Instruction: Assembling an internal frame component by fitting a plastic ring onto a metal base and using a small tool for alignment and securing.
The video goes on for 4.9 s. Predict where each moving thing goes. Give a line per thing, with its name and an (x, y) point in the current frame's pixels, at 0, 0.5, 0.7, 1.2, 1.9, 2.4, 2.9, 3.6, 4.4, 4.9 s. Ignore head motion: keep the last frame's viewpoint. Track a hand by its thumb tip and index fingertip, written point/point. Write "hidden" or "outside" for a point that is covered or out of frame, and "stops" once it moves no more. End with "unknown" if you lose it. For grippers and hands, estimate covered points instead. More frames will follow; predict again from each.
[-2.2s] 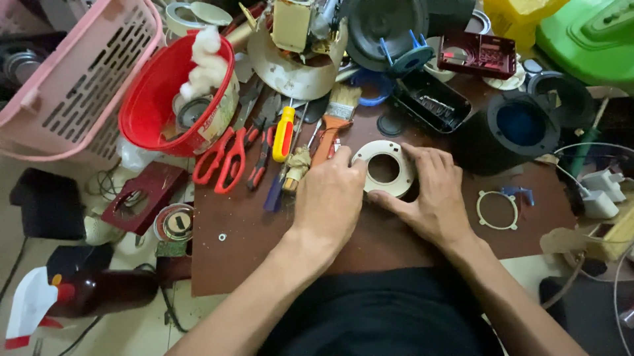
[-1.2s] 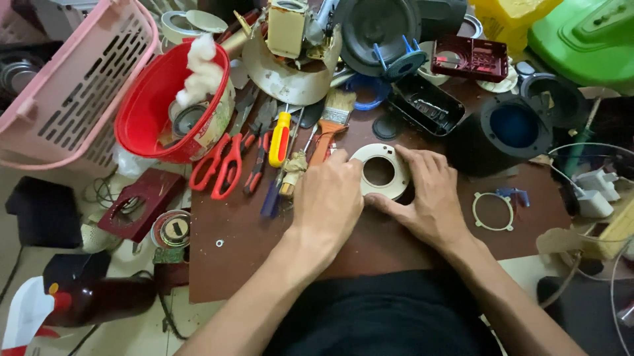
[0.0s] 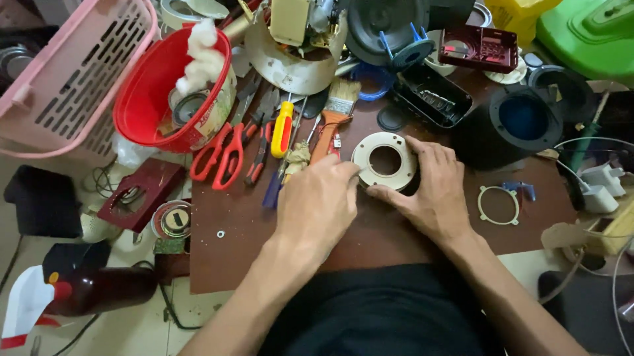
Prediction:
left hand: (351, 178)/(358, 178) (368, 187)/(374, 190) (356, 189)/(364, 192) (366, 193)/(369, 196) (353, 192)/(359, 177) (350, 190)/(359, 174) (356, 186)/(362, 175) (356, 177)/(361, 175) (348, 188)/(356, 180) (350, 189)/(359, 182)
right hand: (371, 193)/(407, 136) (376, 192)/(406, 136) (371, 192)/(406, 135) (375, 188)/(420, 132) (373, 195)/(411, 129) (368, 207)/(398, 135) (369, 203)/(395, 140) stops

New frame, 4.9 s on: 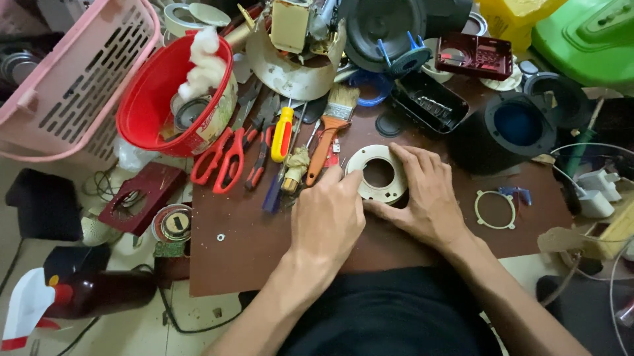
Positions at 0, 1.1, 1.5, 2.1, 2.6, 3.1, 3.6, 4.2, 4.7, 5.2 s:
slim metal tweezers: hidden (332, 241) (334, 232) (335, 226) (340, 187) (343, 182) (345, 182) hidden hidden hidden
left hand: (348, 193)/(358, 186) (343, 179)/(360, 174) (342, 173)/(361, 174) (339, 174)/(346, 162) (346, 183)/(353, 178) (347, 182)/(353, 179) (346, 182)/(352, 178) (351, 189)/(363, 175) (350, 188)/(357, 178) (357, 187)/(362, 176)
right hand: (368, 209)/(390, 144) (366, 206)/(390, 142) (367, 209)/(388, 143) (375, 206)/(397, 133) (362, 165)/(372, 169) (376, 162)/(380, 165) (400, 144)/(395, 148) (422, 163)/(432, 155) (371, 207)/(399, 145) (372, 208)/(399, 147)

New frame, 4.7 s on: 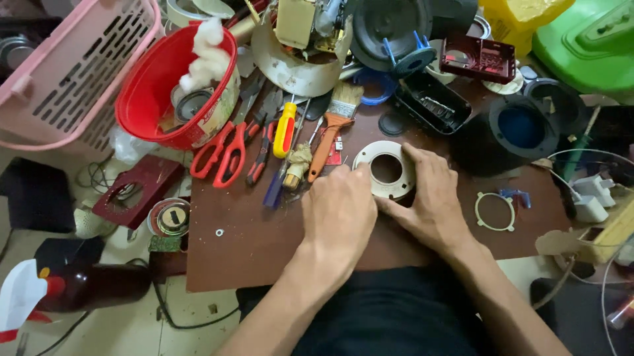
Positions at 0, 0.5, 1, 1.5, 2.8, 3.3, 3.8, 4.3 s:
cream plastic ring housing: (385, 170) (386, 170) (394, 169) (398, 168) (399, 173) (398, 174) (395, 171) (391, 168)
slim metal tweezers: hidden hidden (344, 202) (350, 172) (365, 195) (366, 202) (361, 195) (356, 191)
left hand: (355, 185)/(361, 176) (362, 184)/(367, 174) (352, 196)/(371, 195) (353, 179)/(357, 173) (381, 181)/(384, 181) (377, 184)/(385, 183) (377, 182)/(379, 180) (371, 179)/(374, 179)
right hand: (374, 204)/(405, 143) (375, 206)/(405, 145) (374, 200)/(415, 133) (375, 197)/(427, 134) (380, 202)/(419, 144) (381, 202)/(418, 144) (379, 202)/(418, 139) (378, 199)/(417, 147)

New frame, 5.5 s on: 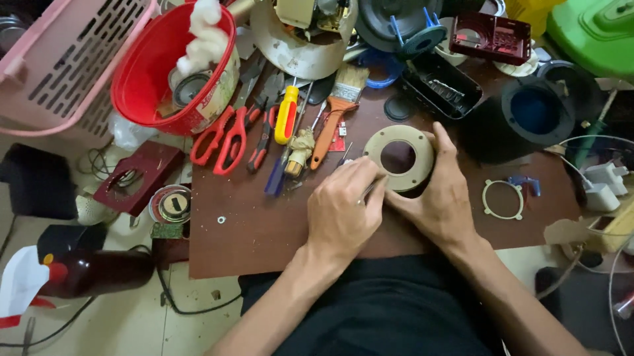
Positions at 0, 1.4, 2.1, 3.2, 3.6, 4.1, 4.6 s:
cream plastic ring housing: (398, 157) (403, 155) (398, 147) (403, 156) (401, 155) (403, 152) (389, 137)
left hand: (384, 184)/(383, 179) (391, 187)/(392, 179) (385, 175)/(384, 171) (390, 161)/(386, 160) (395, 167)/(393, 163) (396, 172)/(397, 167) (382, 158)/(382, 149)
right hand: (386, 188)/(438, 123) (386, 180)/(432, 136) (385, 177)/(424, 116) (382, 177)/(423, 118) (382, 176)/(421, 120) (382, 177)/(425, 120) (431, 145)/(433, 138)

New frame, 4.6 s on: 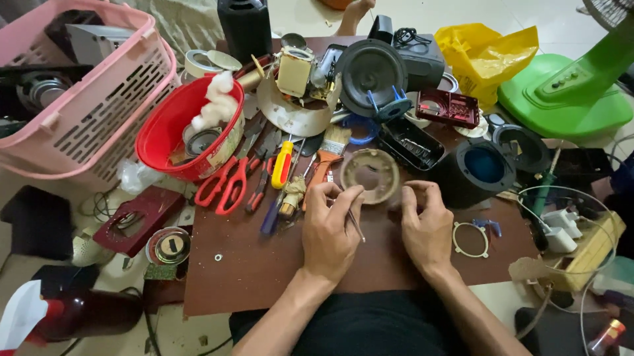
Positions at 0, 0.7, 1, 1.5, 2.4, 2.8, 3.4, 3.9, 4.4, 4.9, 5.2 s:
cream plastic ring housing: (369, 176) (369, 176) (368, 183) (371, 193) (413, 174) (411, 178) (403, 179) (400, 179) (394, 183) stops
slim metal tweezers: (355, 223) (331, 206) (342, 210) (339, 208) (360, 212) (381, 219) stops
razor blade: (337, 209) (337, 209) (337, 209) (337, 209) (337, 209) (337, 209) (337, 209) (337, 209) (344, 209) (342, 200) (352, 188)
left hand: (361, 196)/(361, 190) (350, 194)/(341, 198) (361, 204)/(352, 204) (362, 200)/(349, 199) (348, 212)/(364, 182) (334, 230)/(328, 217) (321, 234)/(320, 221) (336, 229)/(328, 216) (336, 219)/(332, 212) (341, 209)/(342, 192) (353, 194)/(358, 188)
right hand: (402, 188)/(405, 182) (358, 216)/(398, 166) (359, 219)/(395, 166) (357, 220)/(393, 183) (445, 172)/(405, 189) (453, 165)/(406, 190) (422, 177)/(408, 187) (420, 178)/(411, 185) (408, 182)/(406, 188) (390, 196)/(413, 169) (394, 194)/(424, 158)

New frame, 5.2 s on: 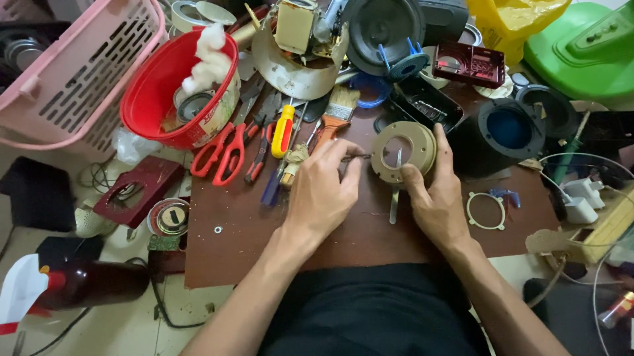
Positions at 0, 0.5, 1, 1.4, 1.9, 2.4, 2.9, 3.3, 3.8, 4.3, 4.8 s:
cream plastic ring housing: (403, 153) (398, 153) (388, 152) (385, 153) (382, 154) (381, 154) stops
razor blade: (358, 157) (368, 156) (373, 162) (372, 163) (371, 165) (370, 163) (367, 163) (368, 163) (366, 164) stops
left hand: (359, 164)/(365, 158) (365, 162)/(366, 164) (366, 157)/(361, 157) (369, 161)/(370, 164) (366, 171)/(365, 177) (364, 162)/(361, 163) (360, 161)/(357, 157) (364, 166)/(360, 165) (360, 167)/(362, 173) (357, 162)/(356, 163) (359, 166)/(362, 172)
right hand: (405, 164)/(440, 123) (413, 137)/(403, 131) (402, 150)/(394, 133) (398, 151)/(390, 133) (392, 155)/(387, 139) (391, 156)/(385, 141) (383, 161)/(380, 145) stops

